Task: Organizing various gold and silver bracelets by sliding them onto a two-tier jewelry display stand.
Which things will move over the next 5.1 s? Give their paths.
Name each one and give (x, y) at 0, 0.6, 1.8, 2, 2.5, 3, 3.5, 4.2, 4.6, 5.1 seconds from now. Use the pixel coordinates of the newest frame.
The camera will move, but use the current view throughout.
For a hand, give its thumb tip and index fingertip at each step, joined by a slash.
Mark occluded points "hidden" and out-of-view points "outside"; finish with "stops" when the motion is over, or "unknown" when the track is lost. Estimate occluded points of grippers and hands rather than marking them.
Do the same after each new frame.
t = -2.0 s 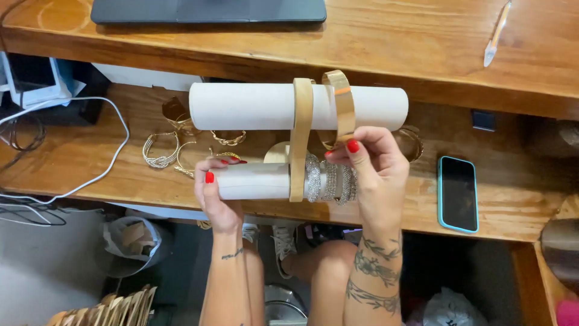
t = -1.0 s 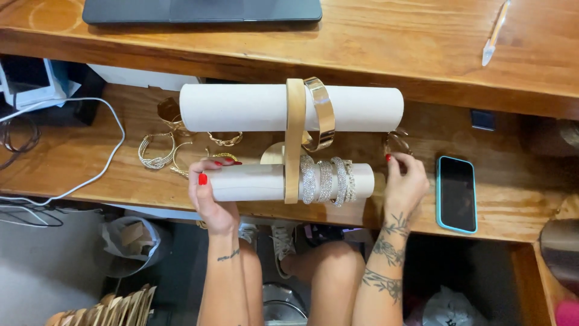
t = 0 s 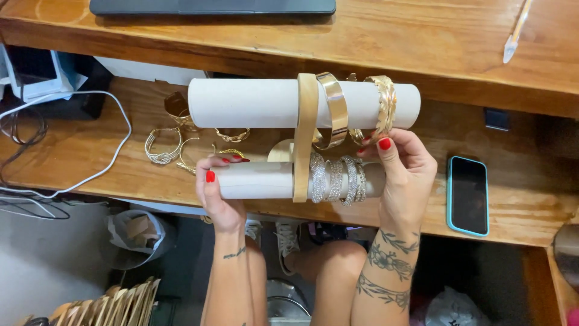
wide hammered gold cuff: (178, 109) (178, 109) (144, 90) (180, 103) (251, 108) (263, 104) stops
gold chain-link bracelet: (233, 134) (233, 134) (233, 134) (233, 134) (233, 134) (233, 134) (232, 135) (175, 96) (182, 97) (196, 101)
left hand: (207, 173)/(222, 167) (208, 171)/(224, 162) (128, 90)/(125, 82) (167, 106)/(149, 84) (249, 118)/(205, 85) (91, 125)/(112, 95) (241, 146)/(233, 127) (152, 86)/(173, 77) (219, 113)/(180, 81) (184, 117)/(180, 79)
right hand: (385, 136)/(379, 133) (407, 166)/(377, 165) (402, 165)/(368, 173) stops

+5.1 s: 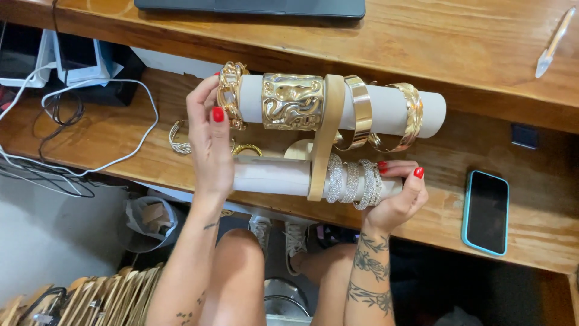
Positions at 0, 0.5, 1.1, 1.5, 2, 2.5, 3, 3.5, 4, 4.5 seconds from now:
gold chain-link bracelet: (230, 95) (247, 93) (243, 102) stops
gold rope knot cuff: (180, 138) (180, 138) (180, 138) (179, 135) (227, 164) (237, 174) (243, 175) (291, 177) (295, 180) (295, 180)
left hand: (218, 109)/(216, 73) (244, 106)/(231, 62) (183, 121)/(175, 102) (178, 151)/(175, 143) (222, 171)/(222, 157) (220, 190)/(221, 172) (237, 188)/(214, 150) (287, 189)/(265, 153) (272, 212)/(261, 189) (213, 161)/(210, 156)

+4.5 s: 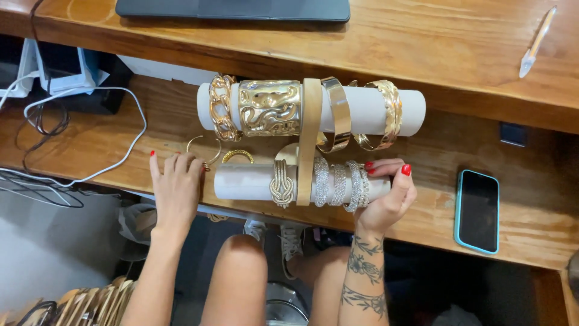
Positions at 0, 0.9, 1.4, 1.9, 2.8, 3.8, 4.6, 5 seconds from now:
thin gold bow bangle: (204, 151) (218, 182) (231, 185) (241, 182) (261, 189) stops
gold beaded bracelet: (237, 158) (237, 158) (237, 158) (237, 158) (237, 158) (221, 183) (235, 179) (238, 183)
left hand: (203, 166)/(200, 161) (215, 194)/(211, 181) (232, 200)/(226, 187) (234, 191)/(235, 179) (238, 191)/(227, 175) (226, 194)/(207, 164) (230, 181)/(233, 154) (208, 170)/(223, 150)

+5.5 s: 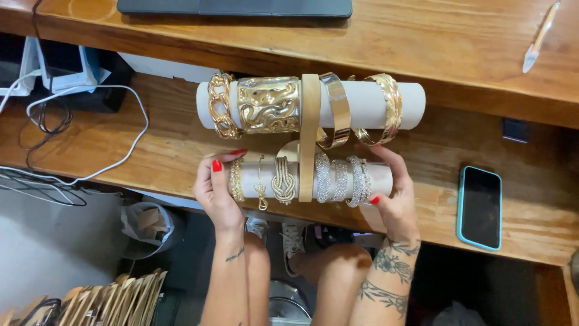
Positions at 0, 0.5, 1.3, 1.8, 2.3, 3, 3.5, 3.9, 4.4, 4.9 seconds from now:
smooth gold band cuff: (337, 110) (337, 110) (337, 110) (337, 110) (337, 110) (337, 110) (337, 110) (337, 110) (337, 110) (389, 111)
textured gold leaf cuff: (391, 109) (391, 109) (391, 109) (391, 109) (391, 109) (397, 102) (395, 137) (402, 145) (390, 149) (390, 149)
gold and crystal bracelet: (365, 180) (367, 180) (404, 174) (398, 176) stops
left hand: (216, 162)/(235, 159) (221, 168)/(237, 164) (219, 167)/(238, 161) (220, 169)/(238, 163) stops
right hand: (360, 202)/(369, 142) (354, 204)/(371, 153) (406, 182)/(409, 150) (386, 181)/(403, 159) (491, 170)/(503, 166) (386, 126)/(435, 77) (401, 136)/(417, 118) (390, 160)/(395, 146) (413, 155)/(410, 150) (373, 148)/(382, 141)

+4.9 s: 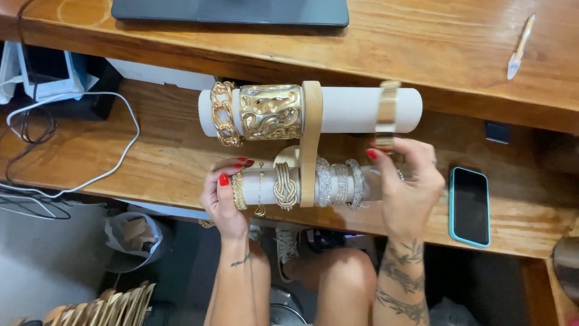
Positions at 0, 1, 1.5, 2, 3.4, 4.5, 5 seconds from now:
smooth gold band cuff: (387, 114) (416, 172) stops
gold rope knot cuff: (285, 187) (285, 187) (285, 187) (285, 187) (285, 187) (285, 187) (249, 191)
thin gold bow bangle: (261, 191) (261, 191) (261, 191) (261, 191) (217, 193) hidden (212, 160)
gold beaded bracelet: (238, 190) (236, 185) (237, 184) (183, 175) (182, 156) stops
left hand: (222, 177)/(239, 172) (238, 195)/(239, 163) (246, 188)/(238, 162) (180, 161)/(182, 151) (238, 205)/(225, 163) (254, 209)/(234, 163) (262, 206)/(255, 169)
right hand: (370, 150)/(380, 143) (416, 179)/(415, 162) (392, 180)/(379, 158) (389, 181)/(378, 159) (388, 184)/(377, 162) (383, 184)/(375, 165) (384, 184)/(375, 165)

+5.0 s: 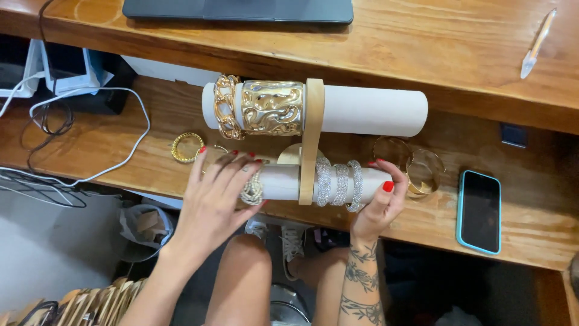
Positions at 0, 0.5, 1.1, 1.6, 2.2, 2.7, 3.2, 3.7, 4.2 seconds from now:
wide hammered gold cuff: (273, 108) (273, 108) (273, 108) (273, 108) (273, 108) (273, 108) (273, 108) (276, 109) (198, 111)
gold chain-link bracelet: (227, 107) (227, 107) (227, 107) (226, 106) (195, 109) (218, 134) stops
gold rope knot cuff: (252, 186) (201, 184) (210, 167) stops
left hand: (264, 201)/(257, 165) (220, 198)/(201, 169) (229, 163)/(170, 98) (241, 141)/(235, 75) (210, 138)/(192, 80) (226, 145)/(221, 117) (221, 132)/(201, 120) (294, 134)/(306, 91) (215, 111)/(201, 79)

